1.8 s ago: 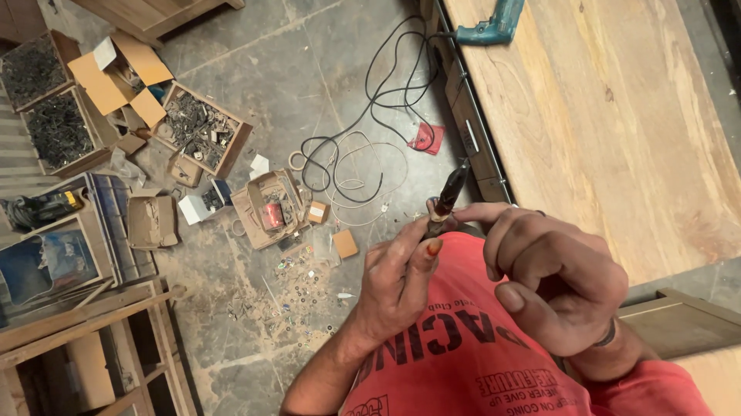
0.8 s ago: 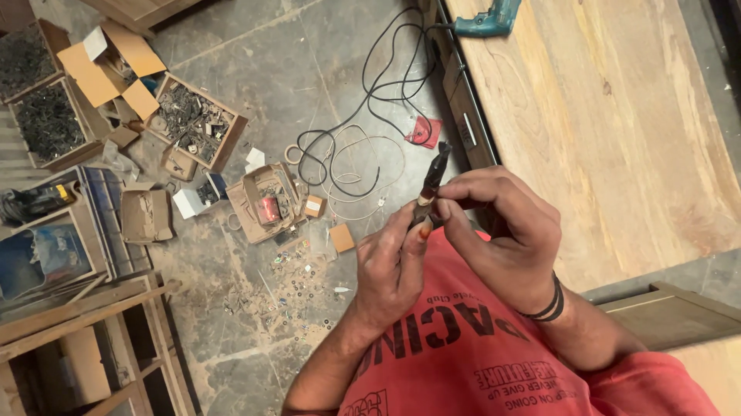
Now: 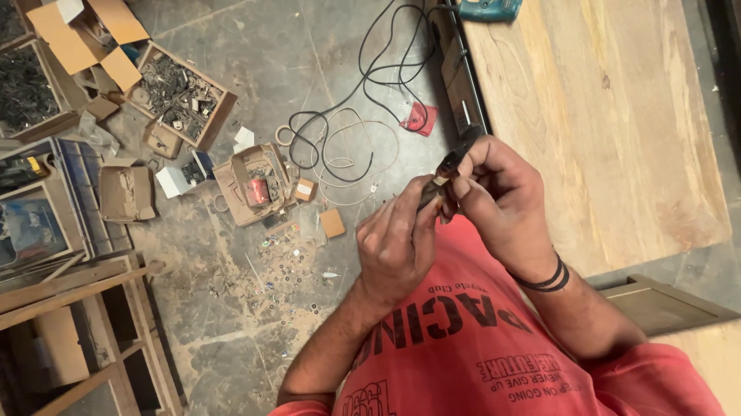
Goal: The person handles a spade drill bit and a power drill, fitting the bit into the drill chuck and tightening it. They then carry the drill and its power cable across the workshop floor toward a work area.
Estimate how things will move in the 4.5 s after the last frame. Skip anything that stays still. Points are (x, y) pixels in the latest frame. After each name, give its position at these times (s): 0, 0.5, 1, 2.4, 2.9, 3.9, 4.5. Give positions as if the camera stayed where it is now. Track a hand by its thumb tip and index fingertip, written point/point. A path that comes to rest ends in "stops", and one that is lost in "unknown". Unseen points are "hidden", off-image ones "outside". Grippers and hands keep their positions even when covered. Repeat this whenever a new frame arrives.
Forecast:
thick black drill bit with tape band: (445, 173) (437, 171) (434, 204) outside outside outside (509, 88)
left hand: (432, 197)/(423, 172) (424, 196)/(416, 173) (410, 216)/(414, 196) outside outside outside (490, 82)/(492, 83)
right hand: (456, 177)/(462, 179) (454, 177)/(456, 175) (534, 87)/(539, 89) outside outside (443, 57)/(461, 49) (441, 153)/(451, 153)

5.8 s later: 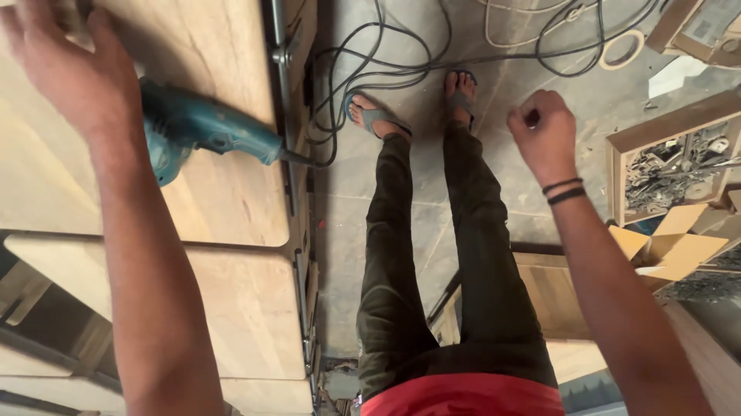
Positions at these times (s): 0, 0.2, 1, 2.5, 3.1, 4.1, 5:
thick black drill bit with tape band: (83, 9) (204, 276) stops
teal power drill: (179, 127) (179, 127) (179, 127) (179, 127) (295, 240) (332, 209) (326, 269)
thin silver twist drill bit: (130, 240) (130, 240) (130, 240) (130, 240) (181, 306) (218, 265) (257, 327)
chuck key with red string: hidden hidden hidden (256, 383) (196, 307) (202, 284) (219, 332)
black power cable: (405, 69) (405, 69) (352, 111) (231, 394) (217, 340) (250, 315) (255, 393)
left hand: (87, 30)/(64, 6) (197, 123)/(198, 115) (356, 39)/(353, 40) (243, 390)/(250, 379) (217, 291)/(223, 283) (246, 265)/(251, 259) (213, 363)/(213, 355)
right hand: (513, 111)/(522, 114) (511, 116)/(524, 120) (390, 261)/(391, 267) (258, 380)/(263, 376) (197, 312)/(196, 304) (190, 280)/(198, 278) (207, 328)/(214, 328)

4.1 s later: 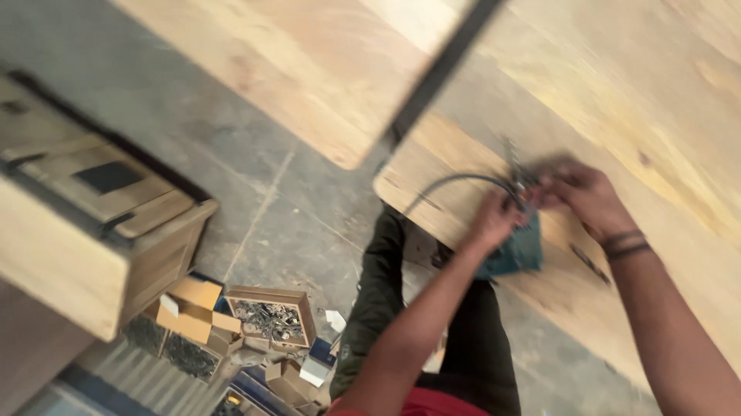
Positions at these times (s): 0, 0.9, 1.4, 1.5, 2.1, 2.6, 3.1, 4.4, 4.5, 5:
teal power drill: (520, 237) (506, 280) (470, 281) (465, 284) (348, 285) (313, 361) outside outside outside outside
thin silver twist drill bit: (512, 154) (468, 205) (443, 236) (429, 235) (289, 251) outside outside outside outside (217, 415)
chuck key with red string: (535, 185) (510, 234) (450, 288) (432, 315) outside outside outside outside outside outside
black power cable: (446, 180) (406, 238) (382, 264) (376, 278) (316, 407) outside outside outside outside outside
left hand: (519, 199)/(522, 203) (494, 244)/(501, 243) (452, 275)/(454, 271) (439, 272)/(440, 267) (306, 306)/(305, 294) (271, 359)/(266, 343) outside outside outside outside
right hand: (549, 180)/(543, 180) (521, 227)/(513, 226) (459, 285)/(452, 282) (441, 318)/(434, 309) outside outside outside outside outside outside

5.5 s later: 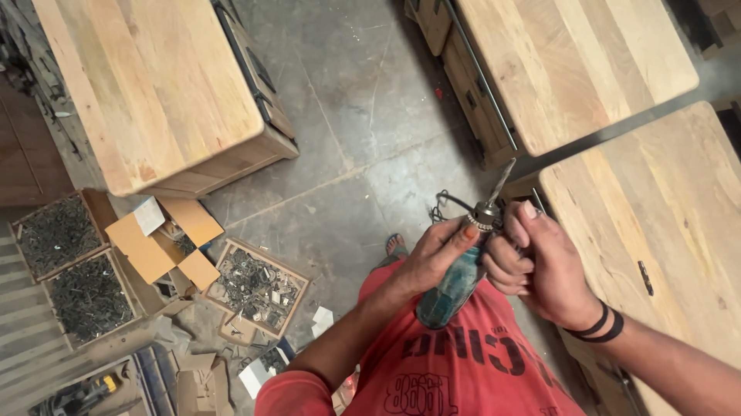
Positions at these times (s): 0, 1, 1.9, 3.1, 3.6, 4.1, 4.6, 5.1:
teal power drill: (456, 280) (459, 281) (456, 277) (427, 262) (441, 269) (448, 275) (444, 273) (453, 250)
thin silver twist drill bit: (502, 180) (509, 191) (537, 194) (450, 162) (482, 181) (507, 184) (590, 155) (650, 207)
chuck key with red string: (505, 224) hidden hidden hidden (483, 204) (493, 175) (608, 135) (628, 209)
black power cable: (442, 206) (422, 220) (430, 212) (471, 214) (393, 230) (442, 210) (489, 190) (539, 212)
left hand: (472, 230)/(477, 247) (470, 245)/(481, 255) (483, 248)/(494, 236) (441, 219)/(436, 202) (447, 231)/(457, 209) (466, 243)/(467, 217) (464, 241)/(461, 222) (458, 201)/(457, 198)
right hand: (530, 205)/(526, 241) (534, 257)/(494, 233) (538, 258)/(530, 243) (435, 284)/(425, 243) (478, 222)/(478, 234) (470, 209)/(462, 201) (584, 146)/(584, 152) (659, 300)/(653, 309)

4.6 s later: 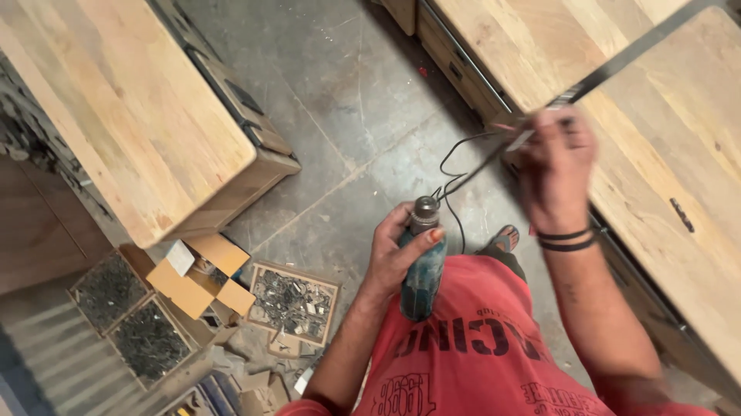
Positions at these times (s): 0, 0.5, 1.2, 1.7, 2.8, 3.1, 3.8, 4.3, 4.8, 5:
thick black drill bit with tape band: (682, 215) (682, 215) (682, 215) (641, 240) (619, 95) (500, 131) (481, 154) (478, 171) (515, 173) (507, 181)
teal power drill: (423, 268) (433, 242) (433, 249) (432, 242) (490, 197) (442, 212) (463, 223) (456, 238) (486, 241) (475, 245)
thin silver twist drill bit: (523, 136) (636, 162) (697, 176) (663, 163) stops
chuck key with red string: (563, 102) (623, 165) (658, 202) hidden (614, 75) hidden hidden hidden (526, 168) (526, 176)
black power cable: (454, 179) (528, 184) (579, 185) (558, 195) (501, 85) (444, 116) (486, 141) (514, 158) (436, 165) (384, 168)
left hand: (436, 234)/(433, 215) (431, 193)/(432, 189) (426, 207)/(428, 213) (426, 200)/(427, 204) (532, 216)/(518, 176) (447, 181)/(436, 155) (462, 189)/(424, 172) (445, 203)/(425, 141) (460, 216)/(472, 158) (479, 218)/(464, 158)
right hand: (541, 118)/(543, 123) (677, 252)/(671, 263) (640, 183)/(641, 195) (642, 233)/(620, 243) (578, 140)/(574, 124) (510, 137)/(485, 139) (499, 183)/(474, 183) (490, 196)/(466, 195) (523, 200)/(497, 183) (520, 208)/(497, 195)

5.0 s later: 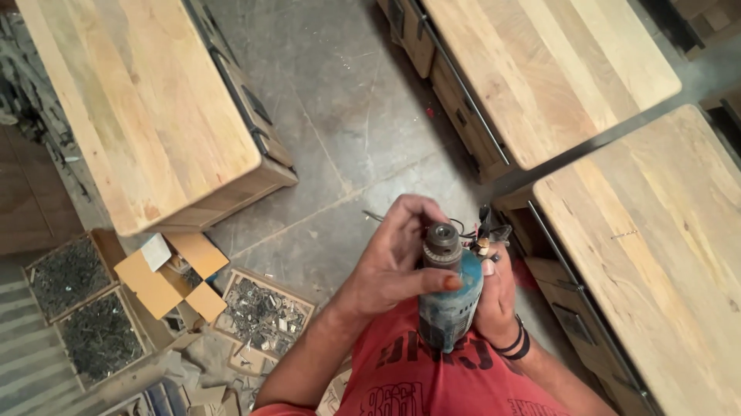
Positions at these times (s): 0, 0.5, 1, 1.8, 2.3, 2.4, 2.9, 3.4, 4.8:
thick black drill bit with tape band: (482, 240) (487, 246) (490, 229) (488, 227) (492, 231) (498, 244) (493, 244) (490, 239) (483, 235)
chuck key with red string: (499, 237) (502, 235) (502, 252) (502, 245) (506, 251) (507, 253) (504, 241) (503, 232) (498, 240)
black power cable: (376, 217) (440, 222) (412, 230) (374, 241) hidden hidden hidden (435, 227) (443, 221)
left hand: (451, 276)/(444, 222) (426, 282)/(453, 238) (427, 274)/(461, 226) (472, 254)/(443, 221) (481, 260)/(449, 215) (477, 278)/(466, 198) (473, 296)/(470, 194) (461, 323)/(470, 242) (465, 297)/(476, 260)
right hand: (491, 265)/(473, 250) (493, 267)/(474, 255) (499, 264)/(478, 250) (498, 256)/(484, 248) (502, 259)/(486, 249) (502, 259)/(486, 241) (497, 266)/(486, 250) (493, 274)/(474, 258) (489, 276)/(475, 258)

